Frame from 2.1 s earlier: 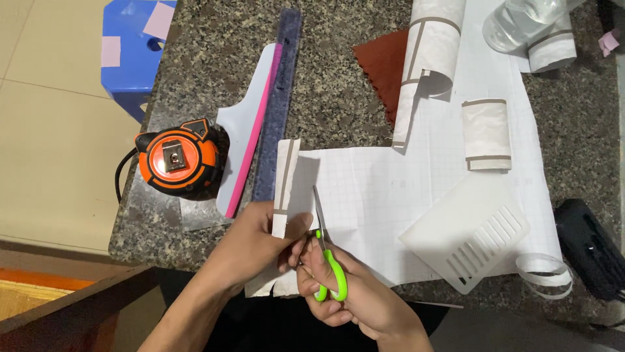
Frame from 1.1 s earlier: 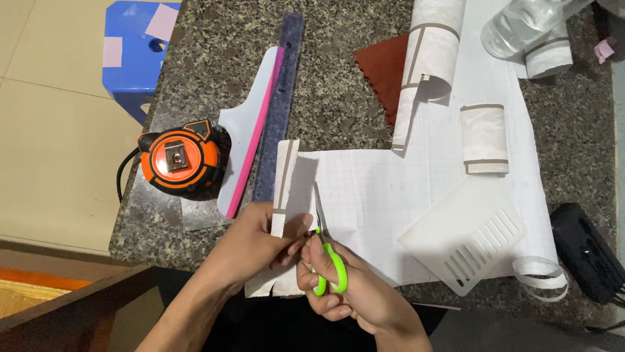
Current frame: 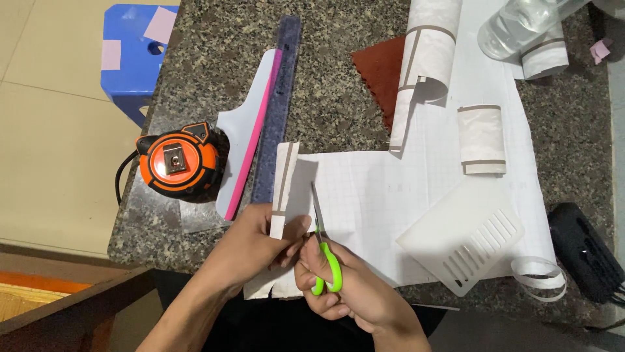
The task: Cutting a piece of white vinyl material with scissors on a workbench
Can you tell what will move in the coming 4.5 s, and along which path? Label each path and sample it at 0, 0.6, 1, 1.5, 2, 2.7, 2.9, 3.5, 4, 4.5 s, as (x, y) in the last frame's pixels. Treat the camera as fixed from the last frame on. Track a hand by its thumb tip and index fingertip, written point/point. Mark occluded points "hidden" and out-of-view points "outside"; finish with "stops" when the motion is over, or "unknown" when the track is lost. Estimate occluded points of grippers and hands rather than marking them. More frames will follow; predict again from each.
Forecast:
green-handled scissors: (321, 239) (321, 235) (322, 236) (322, 235) (323, 227) (323, 225) (322, 225) (320, 227) (319, 220) (319, 219)
left hand: (311, 221)/(289, 250) (310, 220)/(288, 249) (311, 220)/(289, 249) (312, 218)/(289, 248) (312, 222)/(291, 245) (298, 239)/(285, 244) (298, 239)/(282, 242) (293, 244)/(283, 245) (303, 236)/(283, 241) (306, 232)/(277, 240)
right hand: (306, 237)/(305, 267) (304, 232)/(314, 265) (304, 234)/(311, 263) (306, 234)/(311, 262) (304, 221)/(316, 257) (304, 218)/(316, 257) (302, 218)/(319, 261) (299, 221)/(314, 254) (299, 214)/(313, 247) (299, 214)/(312, 246)

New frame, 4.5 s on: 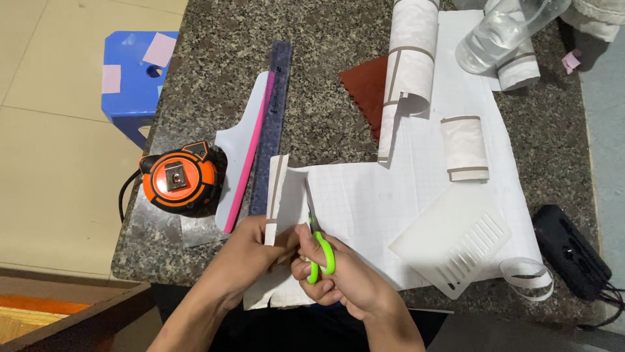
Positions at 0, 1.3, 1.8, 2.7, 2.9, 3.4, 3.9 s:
left hand: (303, 241)/(276, 249) (294, 209)/(286, 233) (289, 215)/(282, 241) (289, 218)/(280, 243) (289, 217)/(280, 243) (291, 219)/(278, 245) (291, 216)/(283, 242)
right hand: (295, 224)/(309, 254) (297, 224)/(315, 261) (295, 223)/(307, 254) (292, 221)/(304, 249) (292, 222)/(308, 250) (294, 220)/(305, 247) (295, 213)/(299, 241)

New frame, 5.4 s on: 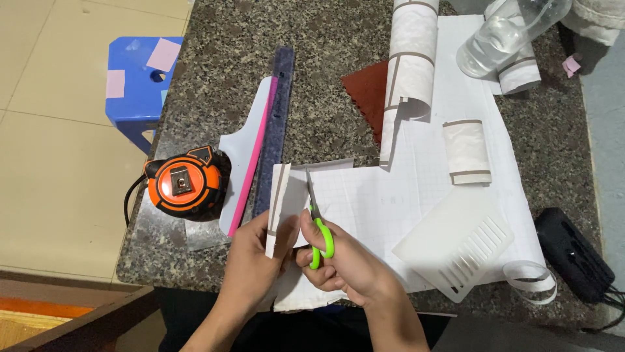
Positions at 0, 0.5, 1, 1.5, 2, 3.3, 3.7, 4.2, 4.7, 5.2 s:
large white vinyl sheet: (385, 222) (385, 224) (382, 224) (378, 221) (379, 217) (377, 205) stops
left hand: (297, 219)/(288, 244) (298, 224)/(286, 248) (297, 225)/(286, 248) (296, 223)/(284, 246) (290, 226)/(285, 242) (298, 186)/(290, 182) stops
right hand: (303, 210)/(302, 238) (303, 203)/(302, 238) (305, 205)/(300, 244) (304, 203)/(300, 240) (303, 203)/(310, 233) (304, 205)/(314, 231) (304, 202)/(307, 228) (301, 202)/(311, 233) (301, 203)/(314, 232) (302, 196)/(308, 233)

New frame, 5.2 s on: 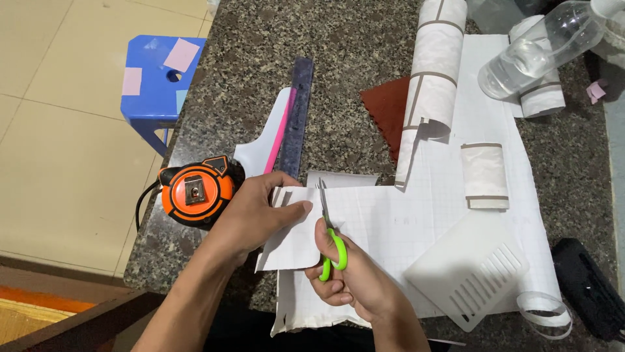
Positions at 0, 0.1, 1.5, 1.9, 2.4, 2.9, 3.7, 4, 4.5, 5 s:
green-handled scissors: (328, 227) (328, 226) (328, 224) (326, 225) (325, 223) (323, 224) (434, 350) outside outside outside
white vinyl piece with curled striped edge: (292, 230) (292, 230) (291, 230) (290, 230) (290, 230) (287, 233) (360, 294) outside outside outside
large white vinyl sheet: (397, 240) (397, 240) (393, 240) (393, 241) (392, 242) (413, 260) stops
left hand: (310, 205)/(304, 200) (310, 206)/(304, 200) (310, 207)/(304, 200) (310, 207)/(304, 200) (309, 207)/(302, 200) (308, 209)/(303, 202) (328, 269)/(325, 258) outside outside/(336, 305) outside
right hand: (316, 217)/(320, 254) (316, 217)/(318, 255) (315, 215)/(312, 252) (315, 216)/(315, 258) (312, 216)/(316, 257) (310, 218)/(312, 243) (373, 318)/(398, 333) outside outside outside

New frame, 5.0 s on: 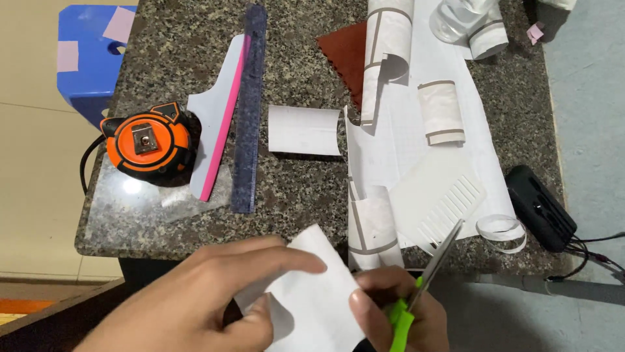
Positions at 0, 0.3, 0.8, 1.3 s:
green-handled scissors: (414, 293) (400, 294) (430, 283) (433, 283)
white vinyl piece with curled striped edge: (308, 293) (294, 310) (319, 271) (319, 280)
left hand: (258, 309)/(322, 277) (275, 312)/(312, 317) (298, 288)/(293, 256) (317, 311)/(311, 306)
right hand: (356, 297)/(359, 291) (341, 305)/(339, 298) (370, 275)/(380, 265) (370, 270)/(379, 261)

